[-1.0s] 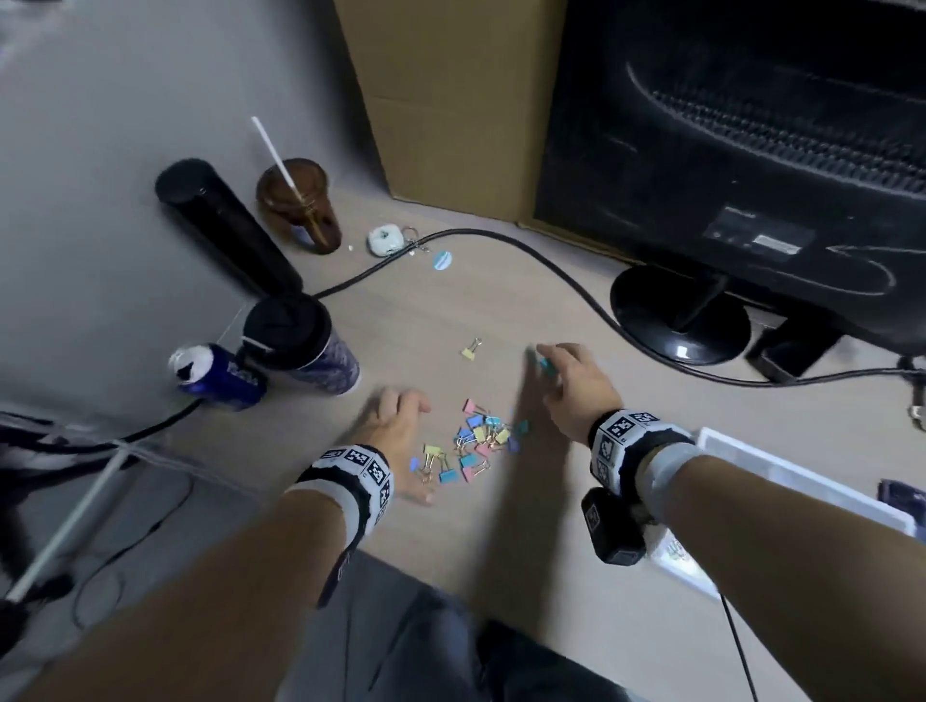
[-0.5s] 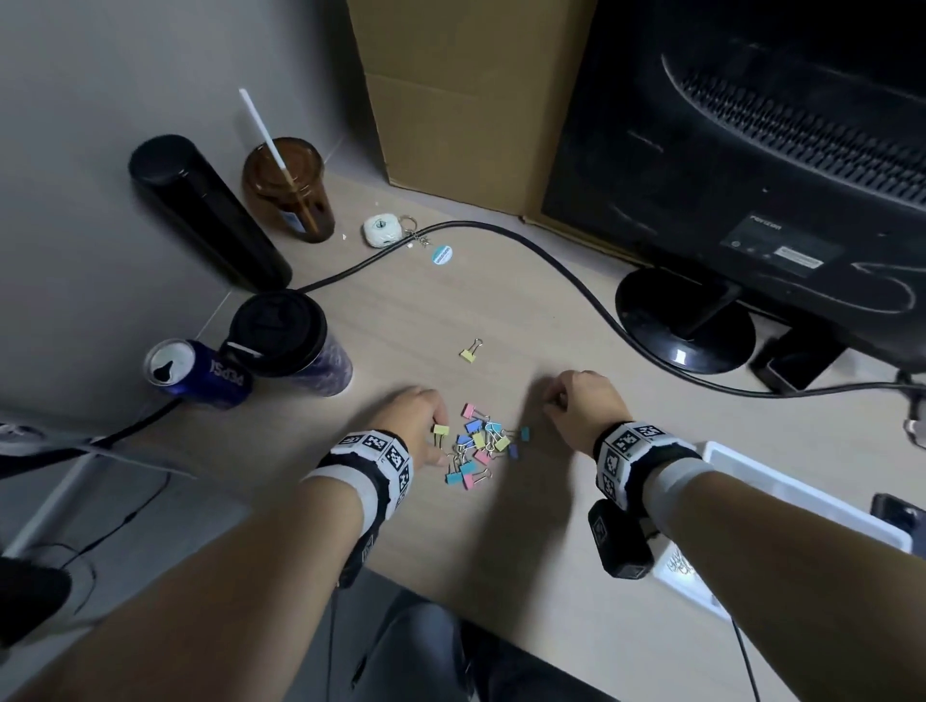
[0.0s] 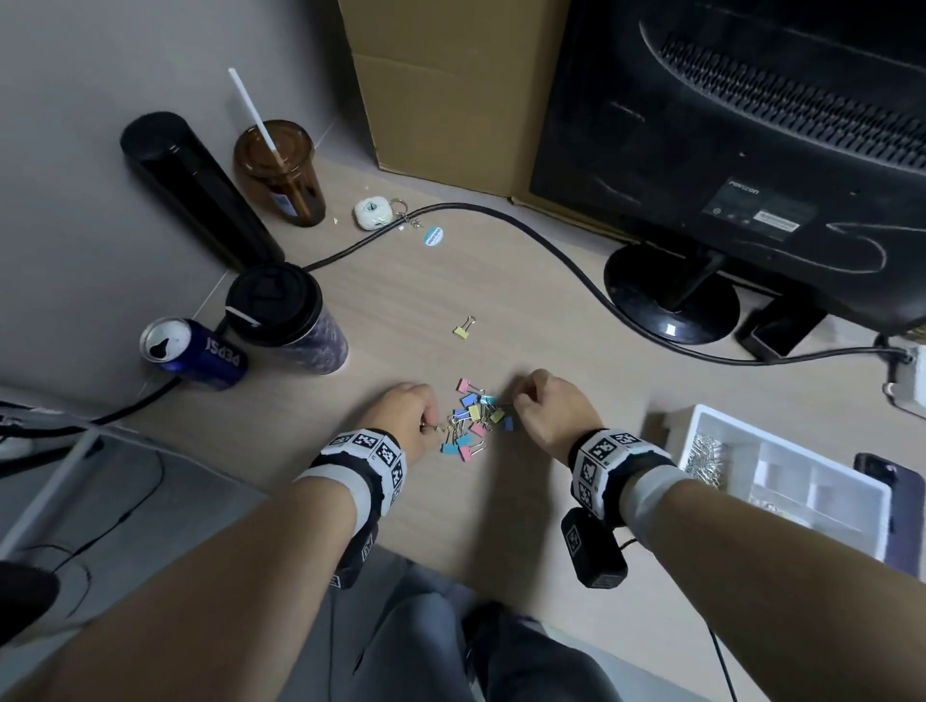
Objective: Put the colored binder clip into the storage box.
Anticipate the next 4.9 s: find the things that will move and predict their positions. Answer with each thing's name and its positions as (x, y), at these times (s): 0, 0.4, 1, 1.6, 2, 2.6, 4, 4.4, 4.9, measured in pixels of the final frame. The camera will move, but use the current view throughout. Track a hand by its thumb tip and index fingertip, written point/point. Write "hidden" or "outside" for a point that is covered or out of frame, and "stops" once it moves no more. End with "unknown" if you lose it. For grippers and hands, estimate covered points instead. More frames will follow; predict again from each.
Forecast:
bunch of colored binder clips: (473, 420) (467, 421) (441, 417) (448, 420) (456, 422) (612, 404) (759, 503) (769, 516) (800, 533)
left hand: (427, 428)/(432, 425) (419, 426)/(424, 423) (419, 406)/(425, 403) (439, 435)/(437, 417) (451, 428)/(452, 411) (621, 424)/(622, 409) (780, 519)/(775, 495) (797, 529)/(794, 507) (819, 544)/(813, 517)
right hand: (528, 397)/(524, 400) (459, 468)/(477, 382) (455, 417)/(467, 398) (476, 403)/(482, 397) (496, 396)/(495, 391) (695, 392)/(696, 383) (818, 546)/(831, 508) (841, 538)/(842, 522) outside/(900, 520)

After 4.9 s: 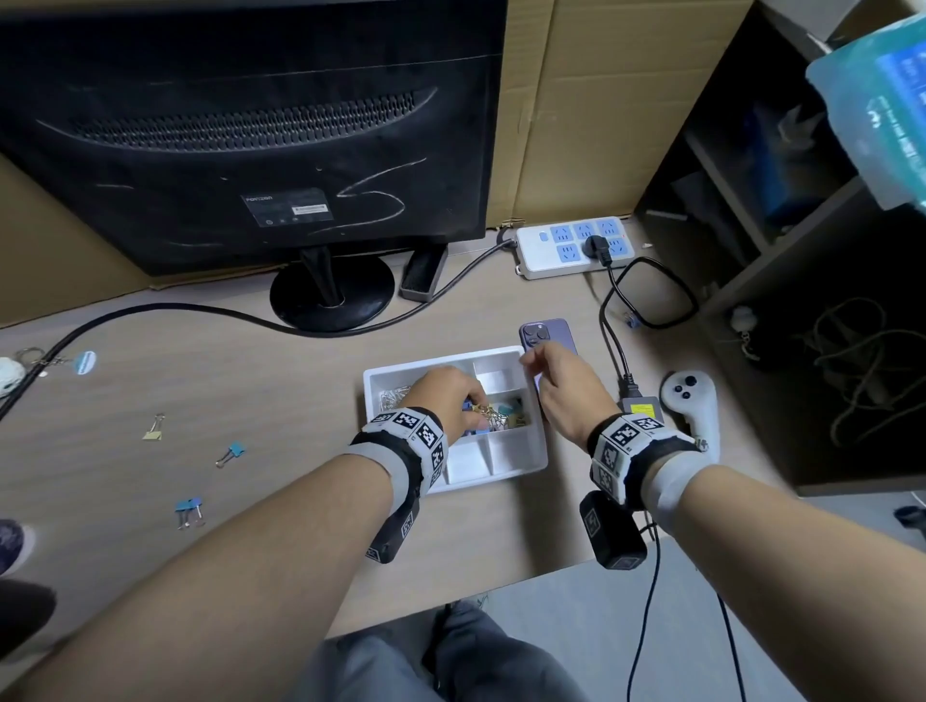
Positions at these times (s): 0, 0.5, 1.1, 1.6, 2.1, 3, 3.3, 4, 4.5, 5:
yellow binder clip: (153, 430) (153, 430) (153, 430) (153, 430) (153, 430) (154, 435) (178, 444) (231, 462) (326, 400) (484, 404)
blue binder clip: (188, 510) (188, 510) (188, 510) (188, 510) (188, 510) (170, 520) (167, 521) (202, 514) (302, 462) (434, 417)
left hand: (486, 419)/(481, 402) (479, 415)/(496, 402) (399, 404)/(413, 397) (311, 420)/(334, 409) (140, 522)/(146, 503) (168, 528)/(150, 522) (158, 533)/(148, 527) (197, 526)/(182, 522) (294, 477)/(283, 469) (432, 428)/(420, 424)
right hand: (543, 374)/(524, 367) (568, 377)/(544, 361) (464, 457)/(461, 451) (422, 383)/(414, 383) (231, 484)/(218, 462) (154, 452)/(137, 431) (168, 448)/(158, 439) (225, 461)/(219, 457) (316, 417)/(317, 410) (488, 407)/(493, 401)

